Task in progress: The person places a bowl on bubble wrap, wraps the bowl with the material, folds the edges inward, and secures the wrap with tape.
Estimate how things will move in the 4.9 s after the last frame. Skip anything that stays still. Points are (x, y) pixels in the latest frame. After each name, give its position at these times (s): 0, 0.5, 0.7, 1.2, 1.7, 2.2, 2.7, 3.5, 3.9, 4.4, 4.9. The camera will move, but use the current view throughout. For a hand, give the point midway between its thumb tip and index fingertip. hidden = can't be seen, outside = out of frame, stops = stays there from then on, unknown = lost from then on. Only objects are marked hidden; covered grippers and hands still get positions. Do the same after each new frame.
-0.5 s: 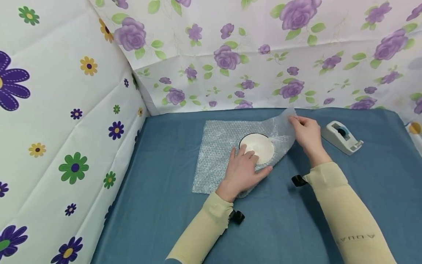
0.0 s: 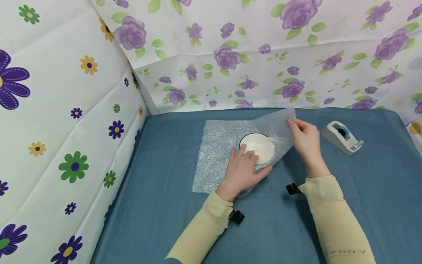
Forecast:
left hand: (259, 166) (258, 163) (255, 160) (254, 159) (252, 162) (254, 161) (250, 163) (247, 166) (245, 165) stops
right hand: (284, 118) (278, 124) (277, 126) (270, 132) (269, 134) (264, 139) (257, 143) (253, 152) (253, 154) (255, 154) (254, 160)

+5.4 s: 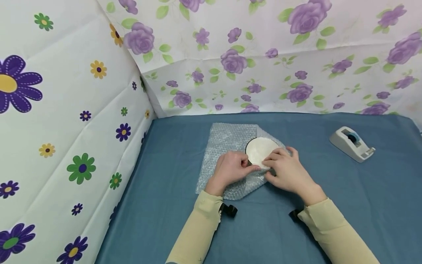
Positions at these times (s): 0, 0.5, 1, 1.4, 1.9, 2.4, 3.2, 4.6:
bubble wrap sheet: (239, 150) (240, 150) (240, 148) (240, 162) stops
left hand: (247, 168) (248, 169) (246, 161) (238, 155) (213, 143) (203, 131) (208, 132) (211, 130)

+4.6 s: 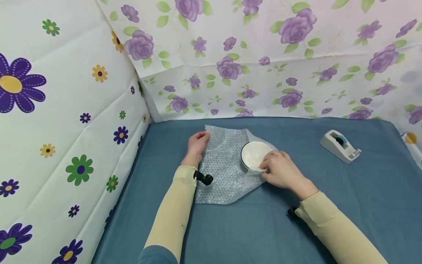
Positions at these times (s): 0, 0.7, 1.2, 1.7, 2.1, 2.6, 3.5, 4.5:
bubble wrap sheet: (234, 165) (234, 165) (235, 164) (236, 165) (238, 166) (240, 168) (245, 171) (248, 172)
left hand: (207, 133) (205, 135) (208, 136) (218, 137) (228, 140) (237, 144) (247, 155) (249, 157)

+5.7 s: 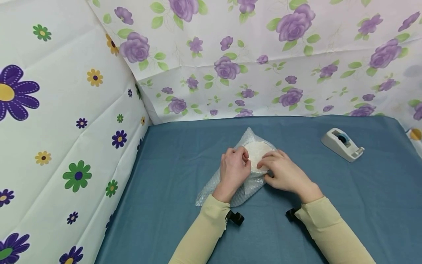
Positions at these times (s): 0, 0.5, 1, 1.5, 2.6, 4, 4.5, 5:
bubble wrap sheet: (251, 173) (251, 174) (251, 174) (251, 174) (237, 170) (238, 171) (242, 169) (248, 166)
left hand: (244, 159) (244, 159) (246, 158) (246, 157) (212, 185) (203, 197) (207, 182) (223, 167)

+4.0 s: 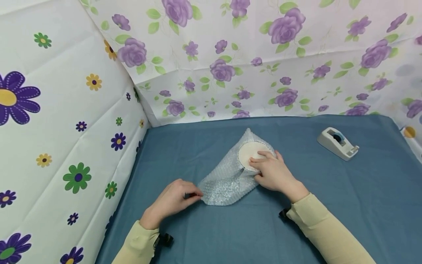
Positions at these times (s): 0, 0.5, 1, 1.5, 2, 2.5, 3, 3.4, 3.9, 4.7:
bubble wrap sheet: (235, 171) (238, 168) (244, 166) (248, 162) (251, 159) stops
left hand: (200, 197) (204, 182) (220, 167) (237, 159) (242, 155) stops
right hand: (249, 166) (249, 166) (249, 166) (250, 168) (254, 172) (255, 175) (256, 175) (257, 176) (257, 175) (259, 167)

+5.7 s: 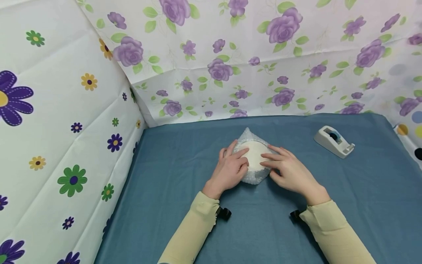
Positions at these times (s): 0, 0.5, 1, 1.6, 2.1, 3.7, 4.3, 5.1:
right hand: (261, 166) (261, 165) (268, 159) (351, 134) (341, 142) (346, 141) (352, 140) unknown

